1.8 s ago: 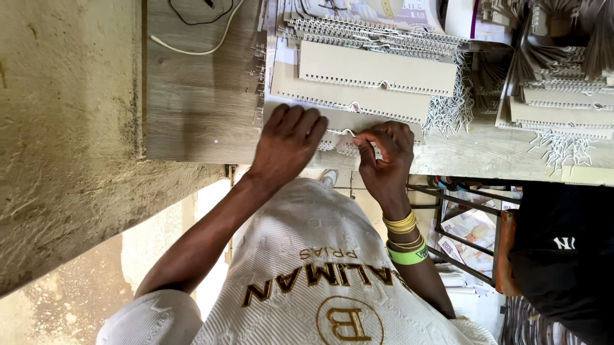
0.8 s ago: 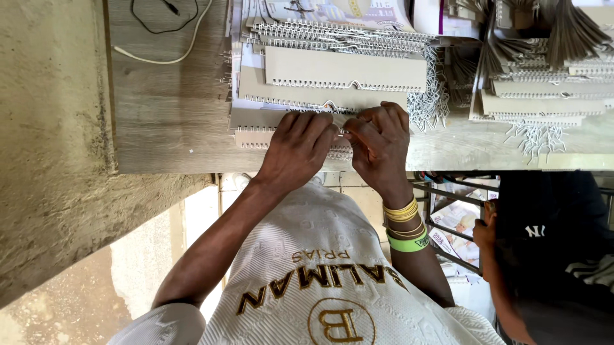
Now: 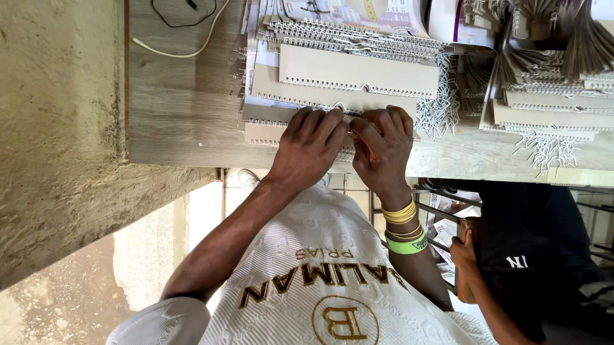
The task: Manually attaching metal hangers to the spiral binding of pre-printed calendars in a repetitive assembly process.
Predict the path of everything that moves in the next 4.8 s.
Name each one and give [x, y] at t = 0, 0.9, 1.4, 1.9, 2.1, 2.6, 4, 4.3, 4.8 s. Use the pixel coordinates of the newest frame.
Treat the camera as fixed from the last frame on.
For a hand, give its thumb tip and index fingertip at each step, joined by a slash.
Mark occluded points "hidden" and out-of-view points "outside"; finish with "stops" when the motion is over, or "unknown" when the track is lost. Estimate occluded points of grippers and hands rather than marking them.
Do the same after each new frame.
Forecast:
white wire hanger: hidden hidden hidden [379, 133] [392, 133] hidden [376, 124] stops
white wire hanger: hidden hidden hidden hidden hidden hidden hidden [350, 135] [338, 146]
spiral-bound calendar: [331, 113] [329, 110] [335, 116] [342, 122] [340, 127] [359, 120] [358, 121] [359, 121] [354, 124]
left hand: [335, 122]/[337, 127] [337, 124]/[336, 130] [359, 136]/[348, 137] [334, 126]/[335, 129] [310, 127]/[315, 132] [340, 114]/[345, 124] [306, 133]/[312, 136] [308, 132]/[314, 138] [305, 130]/[304, 146]
right hand: [353, 127]/[349, 128] [350, 128]/[353, 131] [356, 128]/[359, 134] [357, 131]/[360, 135] [364, 143]/[368, 144] [403, 144]/[405, 148] [364, 139]/[366, 140] [365, 140]/[365, 143] [355, 150]/[353, 153]

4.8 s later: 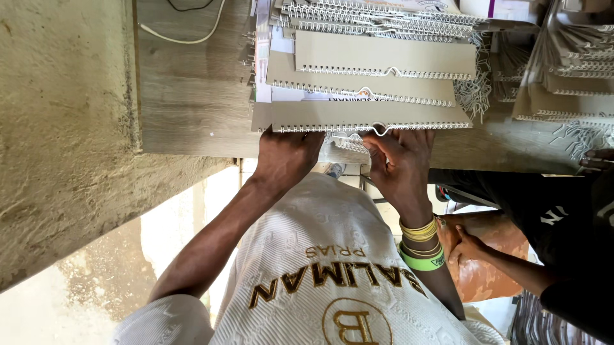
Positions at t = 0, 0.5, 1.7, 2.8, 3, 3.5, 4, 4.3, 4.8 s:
white wire hanger: [351, 137] [341, 132] [366, 129] [364, 131] [363, 130] [360, 130] hidden hidden hidden
spiral-bound calendar: [369, 114] [371, 108] [378, 96] [376, 98] [375, 92] [375, 97] [359, 116] [376, 113] [398, 96]
spiral-bound calendar: [336, 134] [340, 126] [349, 112] [348, 106] [352, 105] [352, 112] [346, 127] [356, 117] [375, 99]
left hand: [316, 121]/[315, 138] [313, 127]/[317, 135] [353, 123]/[355, 129] [354, 122]/[350, 129] [357, 125]/[358, 129] [322, 119]/[337, 122] [369, 113]/[376, 114] [381, 115]/[383, 122] [343, 105]/[354, 109]
right hand: [370, 142]/[368, 145] [356, 136]/[353, 140] [365, 126]/[367, 121] [367, 127]/[369, 130] [367, 125]/[365, 134] [371, 129]/[379, 127] [387, 152]/[397, 154] [447, 139]/[455, 135] [464, 140]/[462, 143]

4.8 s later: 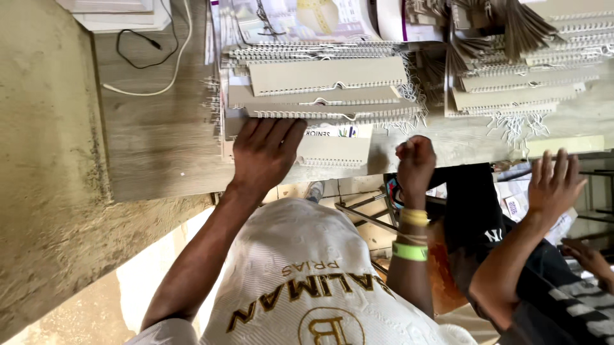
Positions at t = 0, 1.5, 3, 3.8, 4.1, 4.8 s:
white wire hanger: hidden [320, 151] [279, 155] [313, 148] [315, 131] [316, 119]
spiral-bound calendar: [317, 142] [317, 142] [266, 136] [286, 127] [287, 120] [292, 110]
left hand: [289, 123]/[300, 126] [278, 151]/[284, 148] [257, 144]/[255, 153] [297, 143]/[298, 147] [300, 130]/[300, 135] [304, 114]/[301, 113]
right hand: [409, 141]/[407, 144] [336, 154]/[330, 152] [290, 161]/[294, 156] [316, 144]/[315, 144] [318, 127]/[318, 127] [319, 115]/[317, 113]

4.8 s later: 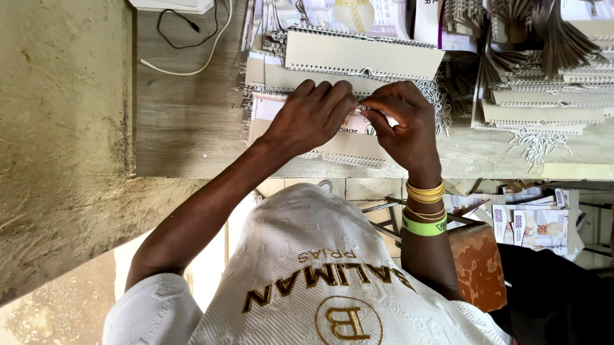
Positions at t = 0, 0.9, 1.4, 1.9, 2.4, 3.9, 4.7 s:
white wire hanger: [360, 108] [359, 122] [359, 130] stops
spiral-bound calendar: [345, 93] [350, 99] [341, 133] [344, 132] [355, 114] [342, 127] [345, 123]
left hand: [348, 103]/[344, 103] [356, 108]/[355, 107] [338, 179]/[328, 171] [340, 150]/[346, 167] [338, 141]/[340, 146] [304, 136]/[311, 128] [306, 148]/[311, 150]
right hand: [361, 106]/[360, 104] [361, 109]/[360, 105] [360, 162]/[353, 164] [414, 141]/[421, 139] [415, 153]/[418, 141] [351, 155]/[351, 154] [362, 159]/[357, 156]

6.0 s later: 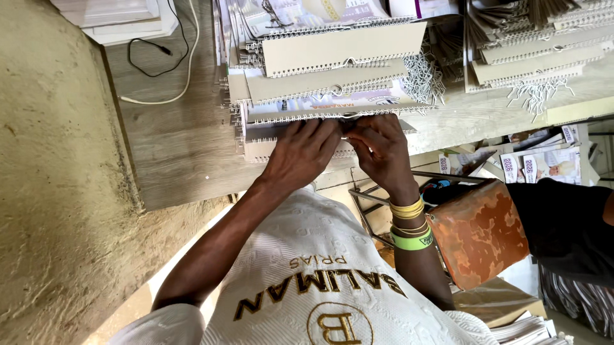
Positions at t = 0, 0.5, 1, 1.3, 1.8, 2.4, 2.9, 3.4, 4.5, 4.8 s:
white wire hanger: [344, 137] [345, 133] [345, 133] [349, 131] [358, 131] [349, 134] stops
spiral-bound calendar: [338, 105] [337, 103] [334, 100] [336, 101] [336, 99] [340, 104] [344, 108] [340, 125] [336, 118] [337, 117]
spiral-bound calendar: [331, 128] [333, 124] [333, 121] [336, 120] [330, 126] [310, 108] [310, 122] [333, 141] [340, 133] [343, 130]
left hand: [335, 132]/[332, 138] [334, 126]/[331, 133] [332, 124]/[333, 131] [335, 123]/[336, 131] [355, 133]/[343, 138] [353, 137]/[365, 109] [342, 146]/[341, 134] [302, 158]/[315, 146] [304, 152]/[315, 150] [304, 152]/[314, 150]
right hand: [346, 135]/[346, 136] [351, 132]/[348, 133] [349, 128]/[347, 133] [350, 127]/[350, 129] [351, 127]/[354, 128] [418, 119]/[419, 118] [437, 109]/[436, 100] [356, 150]/[355, 154] [352, 151]/[353, 152] [359, 148]/[359, 150]

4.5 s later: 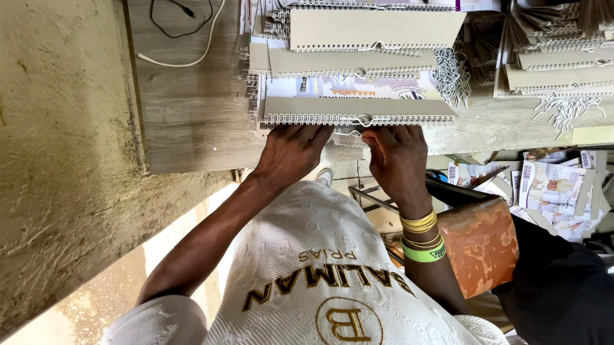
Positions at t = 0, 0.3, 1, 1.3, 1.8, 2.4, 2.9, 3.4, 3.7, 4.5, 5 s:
white wire hanger: [351, 133] [355, 133] [339, 130] [357, 130] [367, 128] [367, 122] [364, 125] [361, 133] [359, 139] stops
spiral-bound calendar: [355, 101] [355, 100] [357, 97] [363, 91] [361, 93] [361, 87] [366, 91] [357, 96] [354, 88] [354, 111] [357, 101]
spiral-bound calendar: [355, 121] [356, 120] [354, 116] [358, 103] [358, 105] [359, 98] [362, 101] [352, 116] [351, 98] [352, 134] [356, 122]
spiral-bound calendar: [343, 134] [343, 134] [344, 125] [348, 116] [350, 116] [352, 110] [352, 113] [349, 125] [340, 104] [347, 139] [353, 127]
left hand: [317, 131]/[328, 131] [316, 131]/[327, 131] [316, 119]/[315, 127] [334, 120]/[334, 118] [344, 125]/[352, 128] [351, 113]/[355, 121] [337, 120]/[343, 121] [363, 153]/[349, 133] [343, 116]/[355, 104] [326, 145]/[344, 135] [322, 132]/[330, 133]
right hand: [366, 138]/[367, 139] [373, 135]/[373, 138] [349, 142]/[352, 136] [373, 129]/[374, 125] [368, 124]/[369, 126] [367, 118]/[368, 121] [372, 119]/[378, 118] [372, 137]/[374, 139] [424, 122]/[432, 119] [385, 144]/[381, 135] [387, 138]/[385, 138]

